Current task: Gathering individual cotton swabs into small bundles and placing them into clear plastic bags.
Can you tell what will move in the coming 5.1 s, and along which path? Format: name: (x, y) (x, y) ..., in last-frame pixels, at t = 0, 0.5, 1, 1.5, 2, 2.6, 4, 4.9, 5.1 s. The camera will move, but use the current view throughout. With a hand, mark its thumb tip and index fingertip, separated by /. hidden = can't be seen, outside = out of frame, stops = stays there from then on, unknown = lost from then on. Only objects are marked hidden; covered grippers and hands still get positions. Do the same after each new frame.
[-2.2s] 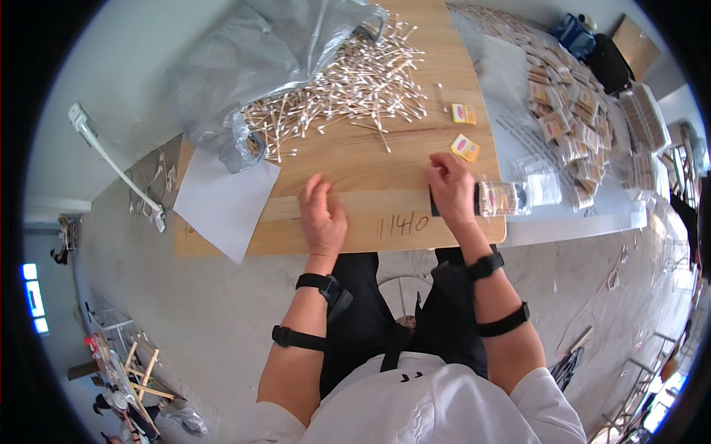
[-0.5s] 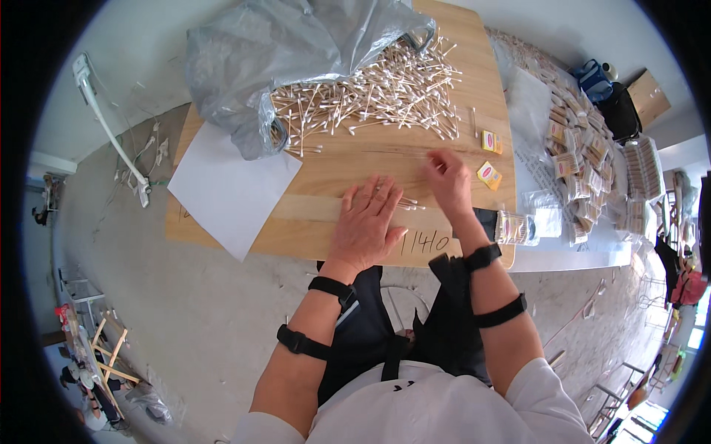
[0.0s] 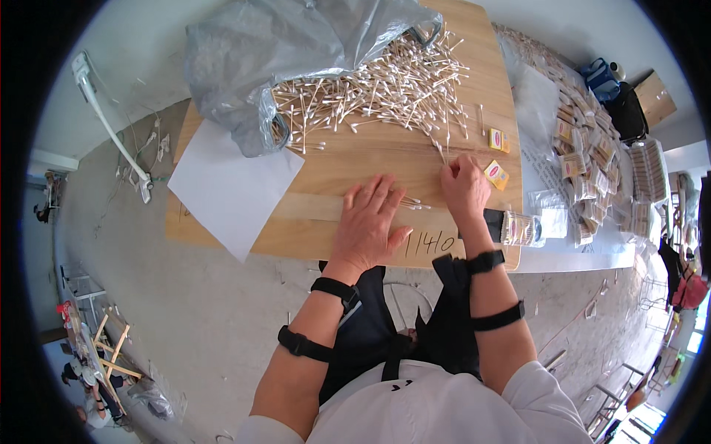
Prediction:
right hand: (448, 167)/(453, 169) (422, 183)/(426, 181) (416, 210)/(420, 197) (425, 189)/(431, 183) (432, 155)/(440, 153) (415, 184)/(420, 181) (423, 185)/(428, 182) (430, 186)/(434, 188) (418, 184)/(422, 185)

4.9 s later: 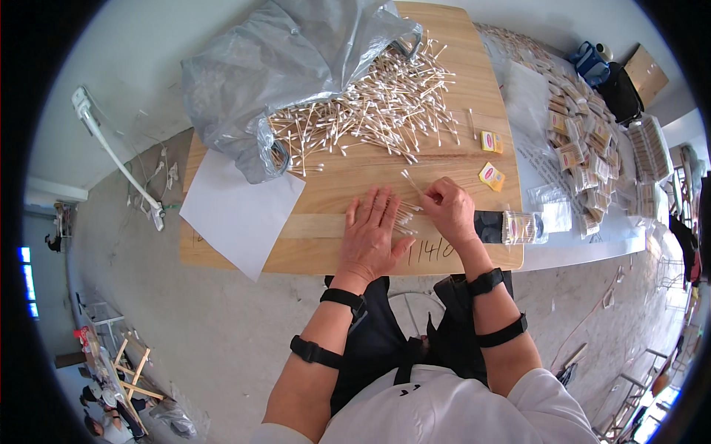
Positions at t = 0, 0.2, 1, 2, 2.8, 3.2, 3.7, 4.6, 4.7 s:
bundle of cotton swabs: (400, 217) (400, 217) (424, 226) (417, 227) (421, 230) stops
right hand: (428, 195)/(433, 197) (417, 195)/(421, 195) (453, 227)/(452, 214) (450, 208)/(448, 196) (463, 216)/(454, 201) (462, 208)/(454, 192) (458, 215)/(452, 198) (427, 253)/(434, 217) (425, 255)/(434, 217)

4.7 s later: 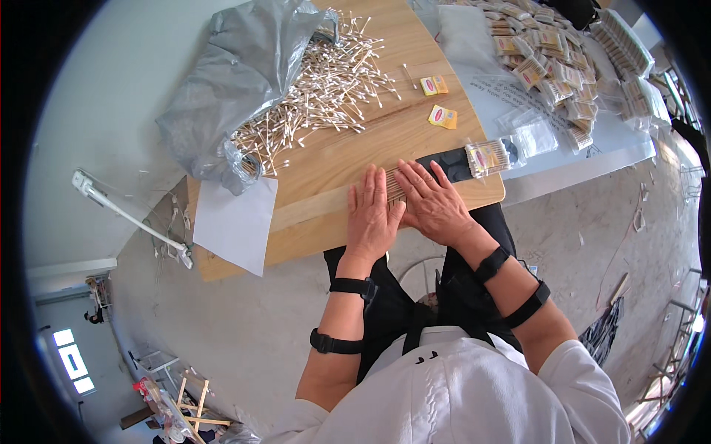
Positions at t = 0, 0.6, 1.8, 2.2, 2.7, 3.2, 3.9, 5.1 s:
bundle of cotton swabs: (393, 185) (396, 187) (417, 174) (455, 164) (457, 164) (474, 161) hidden hidden
left hand: (403, 205)/(381, 172) (412, 215)/(382, 179) (421, 216)/(405, 175) (460, 204)/(449, 160) (443, 156)/(423, 137) (446, 151)/(430, 136) (461, 148)/(443, 143) (462, 201)/(457, 166)
right hand: (403, 212)/(400, 174) (406, 234)/(401, 170) (450, 195)/(457, 151) (483, 165)/(488, 141) (503, 140)/(490, 142) (497, 141)/(485, 147) (502, 149)/(495, 143) (528, 147)/(524, 146)

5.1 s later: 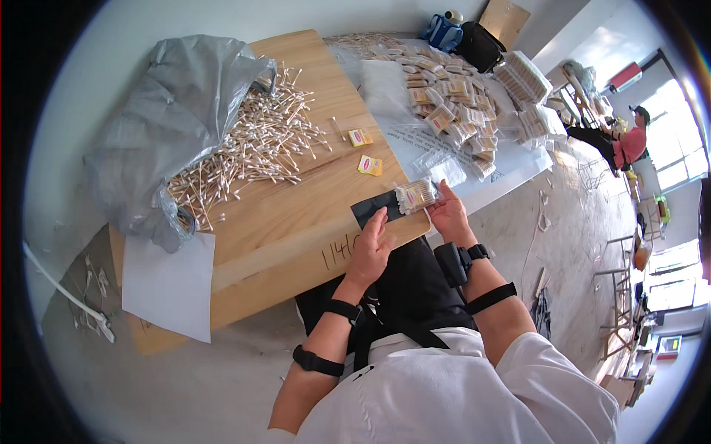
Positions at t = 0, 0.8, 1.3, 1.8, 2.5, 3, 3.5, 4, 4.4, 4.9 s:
left hand: (392, 238)/(384, 208) (391, 192)/(376, 193) (378, 186)/(380, 187) (366, 187)/(371, 191) (380, 187)/(379, 192) (379, 187)/(378, 190) (383, 194)/(375, 190) (386, 189)/(383, 189) (392, 193)/(382, 189) (427, 203)/(407, 182)
right hand: (438, 183)/(435, 182) (409, 185)/(409, 182) (406, 184)/(404, 183) (406, 185)/(406, 181) (412, 186)/(412, 183) (413, 183)/(411, 180) (414, 182)/(410, 179) (415, 182)/(409, 177) (424, 180)/(415, 175) (428, 177)/(420, 168)

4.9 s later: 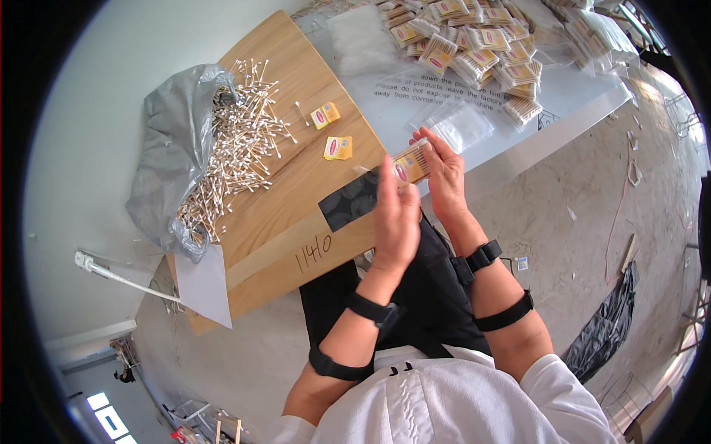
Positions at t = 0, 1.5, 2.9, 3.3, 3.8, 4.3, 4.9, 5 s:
clear plastic swab bag with yellow label: (412, 163) (413, 166) (413, 165) (412, 163) (415, 164) (412, 164) (440, 175) (435, 194)
left hand: (412, 185)/(389, 157) (389, 171)/(375, 156) (381, 166)/(366, 155) (382, 157)/(378, 157) (391, 175)/(384, 179) (389, 180)/(385, 183) (403, 186)/(405, 154) (406, 199)/(417, 176)
right hand: (427, 141)/(423, 129) (425, 145)/(422, 135) (421, 149)/(422, 138) (414, 149)/(414, 136) (413, 151)/(418, 143) (405, 151)/(410, 143) (448, 152)/(438, 151) (432, 171)/(423, 170)

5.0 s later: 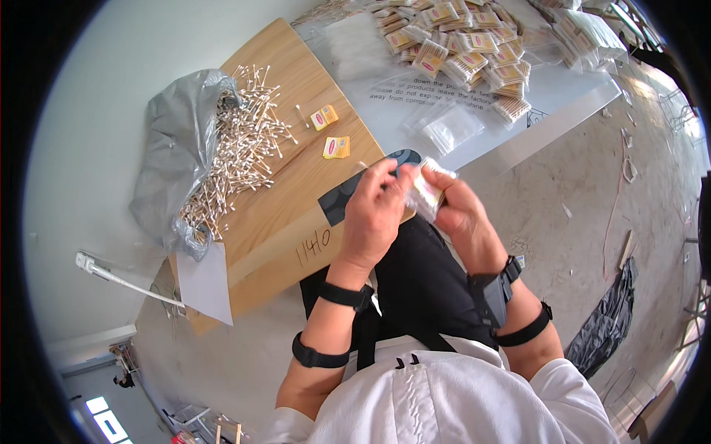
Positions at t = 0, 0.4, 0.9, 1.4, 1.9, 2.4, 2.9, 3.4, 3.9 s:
clear plastic swab bag with yellow label: (428, 189) (391, 246) (345, 242) (332, 247) (329, 240) (330, 239) (326, 243) (319, 251) (327, 242)
left hand: (400, 193)/(409, 170) (374, 256)/(375, 252) (331, 248)/(326, 250) (320, 250)/(314, 248) (319, 238)/(316, 237) (310, 234)/(307, 230) (305, 239)/(302, 240) (299, 247)/(296, 250) (308, 242)/(302, 238)
right hand: (425, 168)/(416, 167) (389, 215)/(379, 221) (349, 251)/(341, 230) (335, 245)/(333, 235) (333, 233)/(332, 228) (331, 224)/(334, 222) (323, 235)/(321, 228) (326, 236)/(327, 233) (335, 224)/(336, 221)

